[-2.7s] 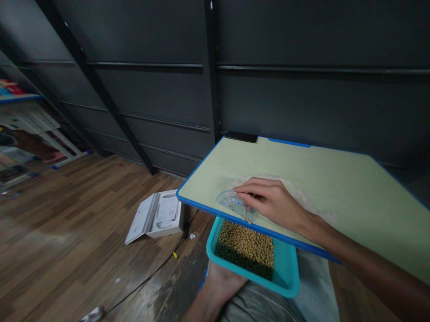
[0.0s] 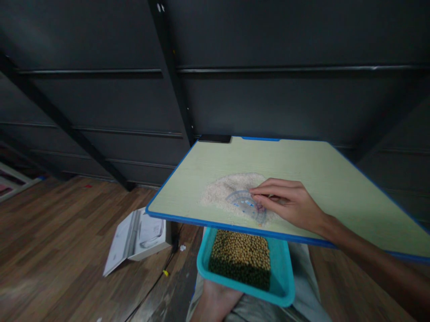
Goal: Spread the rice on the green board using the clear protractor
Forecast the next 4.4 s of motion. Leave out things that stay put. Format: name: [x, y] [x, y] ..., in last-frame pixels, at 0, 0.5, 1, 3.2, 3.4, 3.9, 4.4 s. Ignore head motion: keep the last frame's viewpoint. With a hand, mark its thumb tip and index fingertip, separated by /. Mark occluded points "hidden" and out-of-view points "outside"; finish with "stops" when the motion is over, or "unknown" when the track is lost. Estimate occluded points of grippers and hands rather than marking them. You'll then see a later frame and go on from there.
clear plastic protractor: [247, 205] [244, 212] [245, 212] [243, 182] [234, 177] [198, 197] [178, 203]
teal plastic tray of soybeans: [245, 262] [246, 262] [244, 261] [232, 253] [233, 253] [229, 254] [228, 252]
pile of white rice: [233, 191] [234, 190] [231, 190] [243, 194] [241, 196] [254, 193] [248, 193]
left hand: [224, 248]/[230, 234] [222, 249]/[230, 235] [221, 249]/[229, 236] [217, 254]/[217, 233] [219, 265]/[214, 238] [213, 250]/[218, 232] unknown
right hand: [258, 199]/[248, 196] [256, 205]/[247, 203] [250, 205]/[239, 203] [246, 173]/[240, 175] [238, 171]/[231, 171] [201, 189]/[198, 194] [183, 197]/[181, 205]

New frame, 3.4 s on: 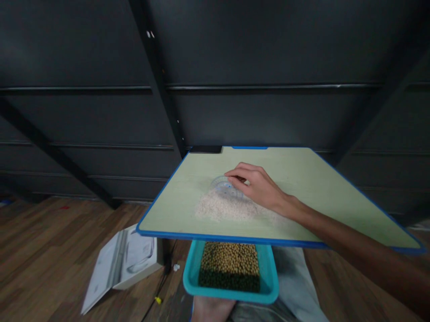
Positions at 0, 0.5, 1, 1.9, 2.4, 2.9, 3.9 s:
clear plastic protractor: [226, 187] [192, 209] [170, 218] [255, 191] [281, 189] [292, 184] [254, 188]
pile of white rice: [234, 205] [247, 201] [241, 201] [242, 202] [248, 200] stops
left hand: [216, 281]/[210, 252] [209, 265]/[214, 245] unknown
right hand: [229, 180]/[223, 180] [195, 201]/[192, 207] [176, 210]/[173, 220] [260, 185]/[253, 187] [287, 183]/[280, 181] [299, 180]/[293, 173] [253, 179]/[248, 180]

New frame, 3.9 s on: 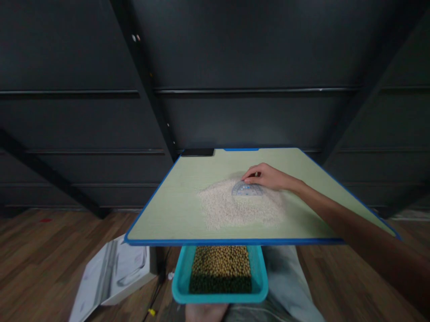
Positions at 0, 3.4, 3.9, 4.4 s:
pile of white rice: [241, 205] [244, 218] stops
left hand: [199, 268]/[208, 249] [243, 152]/[247, 154] [207, 164]/[203, 172] [204, 164]/[200, 172]

